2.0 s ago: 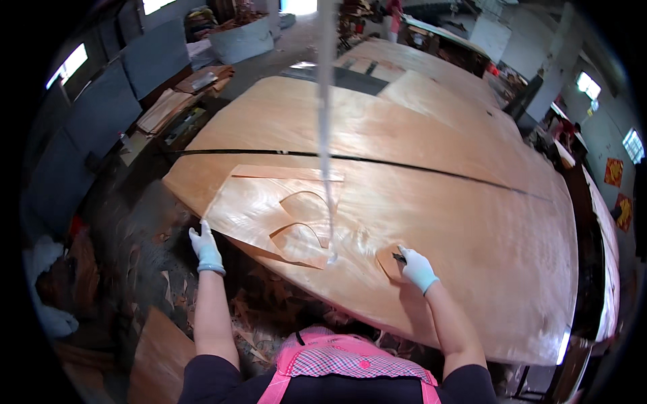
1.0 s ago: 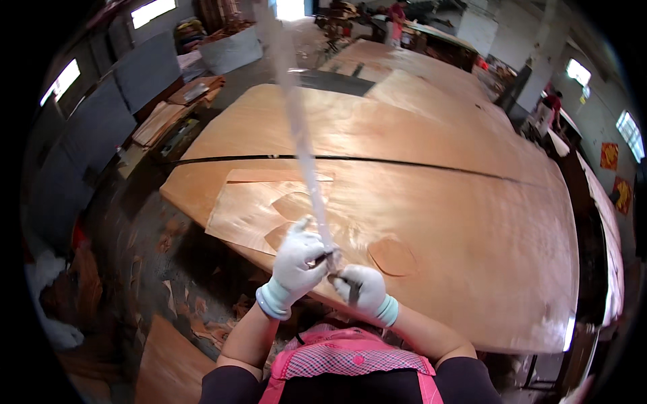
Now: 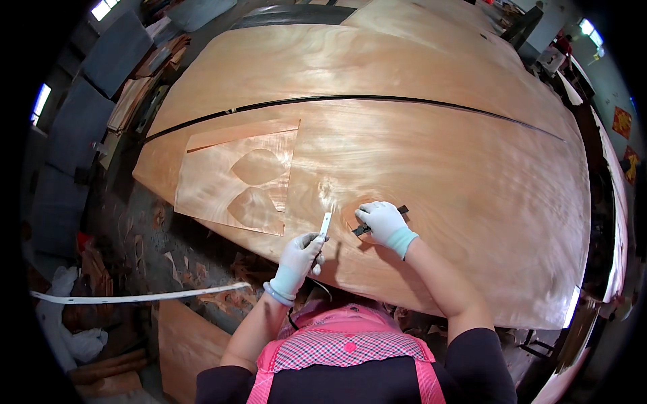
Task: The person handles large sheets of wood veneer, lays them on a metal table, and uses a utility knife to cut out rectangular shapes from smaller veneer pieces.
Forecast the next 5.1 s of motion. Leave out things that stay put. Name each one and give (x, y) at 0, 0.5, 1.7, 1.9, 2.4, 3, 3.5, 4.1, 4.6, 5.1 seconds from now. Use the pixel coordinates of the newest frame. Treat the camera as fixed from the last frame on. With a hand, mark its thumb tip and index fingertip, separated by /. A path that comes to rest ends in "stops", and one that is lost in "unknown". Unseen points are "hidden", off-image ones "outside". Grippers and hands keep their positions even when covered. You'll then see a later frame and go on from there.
utility knife: (380, 221) (380, 224) (403, 246) (406, 231) (410, 233) (394, 267) (394, 273) (422, 266) (350, 266) (213, 224)
short white tape strip: (326, 224) (348, 213) (390, 207) (389, 212) (378, 229) (364, 249) (379, 237) (402, 239) (399, 244) (399, 244)
left hand: (322, 239)/(328, 244) (345, 218)/(347, 224) (384, 217)/(384, 223) (384, 214)/(384, 222) (358, 216)/(352, 221) (355, 261)/(357, 268) (370, 244)/(368, 251) (386, 249)/(372, 255) (304, 298)/(302, 309) (220, 292)/(226, 296)
right hand: (369, 227)/(361, 215) (367, 228)/(357, 211) (397, 244)/(385, 223) (405, 232)/(392, 207) (402, 232)/(386, 210) (381, 266)/(363, 247) (389, 275)/(371, 260) (413, 266)/(395, 245) (357, 269)/(339, 255) (203, 229)/(194, 208)

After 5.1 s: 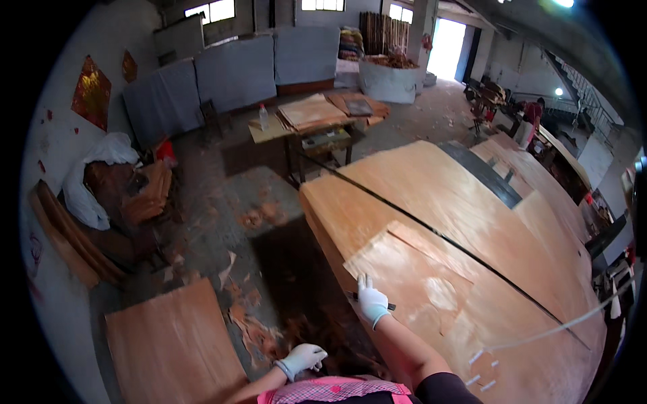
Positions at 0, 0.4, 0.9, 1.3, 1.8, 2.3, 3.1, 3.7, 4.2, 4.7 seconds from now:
utility knife: (372, 302) (350, 261) (296, 172) (310, 168) (324, 180) (352, 164) (412, 162) (413, 168) (329, 206) (360, 176)
small veneer piece with cutouts: (409, 275) (397, 267) (277, 200) (230, 154) (275, 112) (313, 112) (335, 103) hidden hidden hidden
long black rod: (445, 238) (445, 238) (445, 238) (445, 238) (445, 238) (445, 238) (445, 155) (455, 175) (374, 169) (365, 159)
large patched veneer sheet: (470, 263) (470, 263) (470, 263) (470, 263) (470, 263) (470, 263) (467, 271) (472, 303) (443, 313) (439, 309)
left hand: (326, 354)/(325, 359) (292, 310)/(297, 312) (253, 196)/(256, 202) (226, 144)/(228, 148) (274, 97)/(276, 101) (297, 95)/(299, 98) (366, 148)/(375, 150) (370, 155)/(365, 157) (370, 166)/(366, 170) (362, 155)/(357, 158)
right hand: (359, 298)/(364, 277) (345, 261)/(349, 263) (293, 175)/(291, 156) (304, 169)/(308, 162) (333, 172)/(336, 171) (361, 158)/(365, 159) (412, 156)/(423, 153) (429, 166)/(424, 169) (331, 216)/(335, 212) (364, 169)/(365, 179)

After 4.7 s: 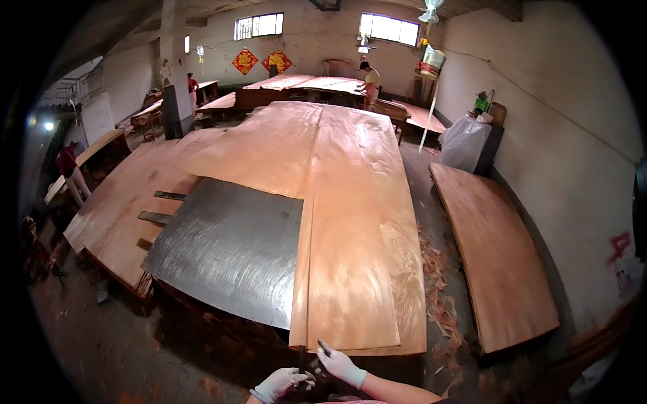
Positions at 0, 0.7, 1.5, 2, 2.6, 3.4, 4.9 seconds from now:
utility knife: (325, 349) (469, 347) (559, 314) (571, 307) (576, 311) (562, 312) (550, 334)
long black rod: (304, 359) (449, 386) (544, 349) (560, 340) hidden hidden hidden
large patched veneer sheet: (354, 217) (409, 219) (476, 240) (495, 243) (507, 260) (499, 267) (487, 303)
left hand: (304, 365)/(310, 371) (365, 383)/(361, 387) (429, 331)/(438, 332) (448, 327)/(447, 323) (487, 342)/(486, 339) (488, 336)/(483, 336) (473, 361)/(473, 363)
right hand: (315, 351)/(314, 348) (471, 331)/(467, 345) (560, 302)/(562, 304) (569, 301)/(568, 308) (573, 310)/(572, 313) (559, 310)/(558, 312) (550, 326)/(547, 330)

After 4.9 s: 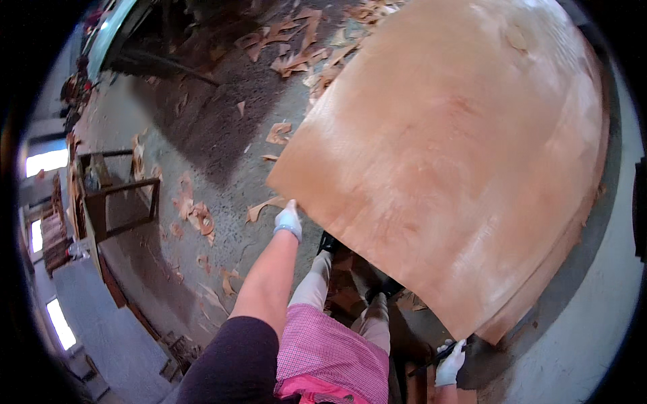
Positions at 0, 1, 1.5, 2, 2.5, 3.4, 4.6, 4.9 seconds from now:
utility knife: (447, 351) (434, 362) hidden hidden hidden hidden outside outside
long black rod: hidden hidden (570, 268) (590, 176) (569, 104) outside hidden hidden
large patched veneer sheet: (450, 151) (500, 144) (510, 148) hidden hidden hidden hidden hidden
left hand: (292, 200)/(297, 206) (377, 248)/(388, 231) (380, 249)/(389, 230) (298, 284)/(286, 269) (216, 284)/(220, 277) (131, 179)/(137, 173) (105, 58)/(104, 67) (106, 44)/(108, 51)
right hand: (465, 340)/(457, 337) (437, 358)/(430, 363) (489, 361)/(483, 365) (468, 337)/(459, 340) (490, 261)/(467, 270) (368, 74)/(356, 101) outside outside

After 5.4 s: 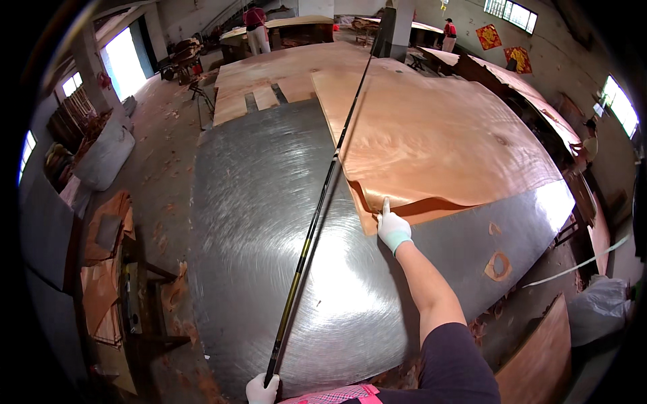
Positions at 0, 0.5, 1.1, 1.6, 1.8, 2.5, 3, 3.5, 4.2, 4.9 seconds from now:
utility knife: (378, 231) (377, 206) (377, 227) (379, 203) (397, 200) (394, 396) outside outside (194, 399) (184, 395)
small veneer piece with cutouts: (99, 293) (99, 293) (99, 293) (99, 293) (99, 293) (99, 293) (99, 293) (99, 293) (97, 297) (56, 266)
long black rod: (320, 204) (303, 202) (307, 206) (303, 203) (301, 204) (358, 243) (338, 284) (260, 330) (373, 185) (373, 185)
large veneer sheet with knot hole: (435, 141) (426, 141) (434, 146) (428, 139) (431, 139) (419, 214) (363, 277) (388, 202) stops
left hand: (276, 377)/(276, 382) (276, 377)/(276, 382) (276, 377)/(275, 382) (277, 376)/(277, 383) (273, 376)/(273, 384) (254, 352)/(251, 362) (205, 374)/(204, 382) (181, 372)/(183, 365) (111, 316)/(105, 310) (50, 257)/(50, 252)
right hand: (379, 218)/(388, 201) (375, 206)/(374, 212) (379, 228)/(389, 212) (370, 201)/(372, 202) (382, 202)/(384, 202) (380, 398)/(380, 392) outside outside (189, 402)/(193, 403) (178, 395)/(179, 391)

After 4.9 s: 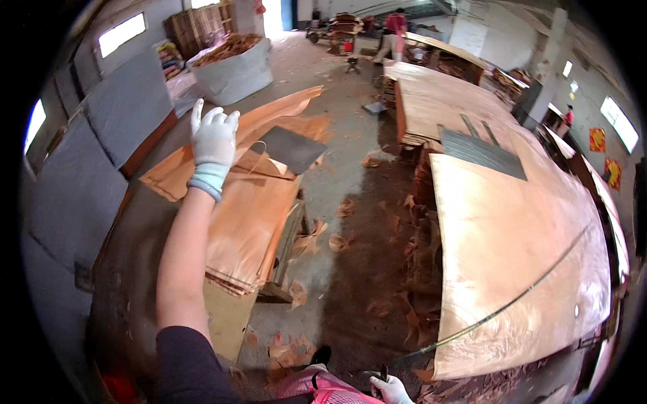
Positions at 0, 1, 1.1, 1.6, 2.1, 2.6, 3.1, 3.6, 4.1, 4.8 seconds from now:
utility knife: (382, 377) outside outside outside (555, 385) (571, 348) (574, 309) (572, 320) (575, 326) (571, 329)
small veneer piece with cutouts: (227, 141) (569, 253) (573, 257) (575, 286) (573, 299) (571, 293) (574, 292) (582, 295) (576, 301) (574, 308)
left hand: (235, 121)/(238, 114) (588, 262)/(595, 257) (587, 269)/(593, 265) (573, 297)/(577, 295) (562, 318)/(563, 314) (559, 309)/(556, 307) (560, 309)/(556, 308) (568, 313)/(568, 309) (566, 314)/(562, 307) (563, 321)/(561, 315)
right hand: (372, 377)/(367, 372) outside outside outside (554, 384)/(554, 385) (572, 346)/(569, 345) (573, 303)/(570, 306) (571, 316)/(569, 318) (573, 324)/(571, 326) (569, 328)/(567, 331)

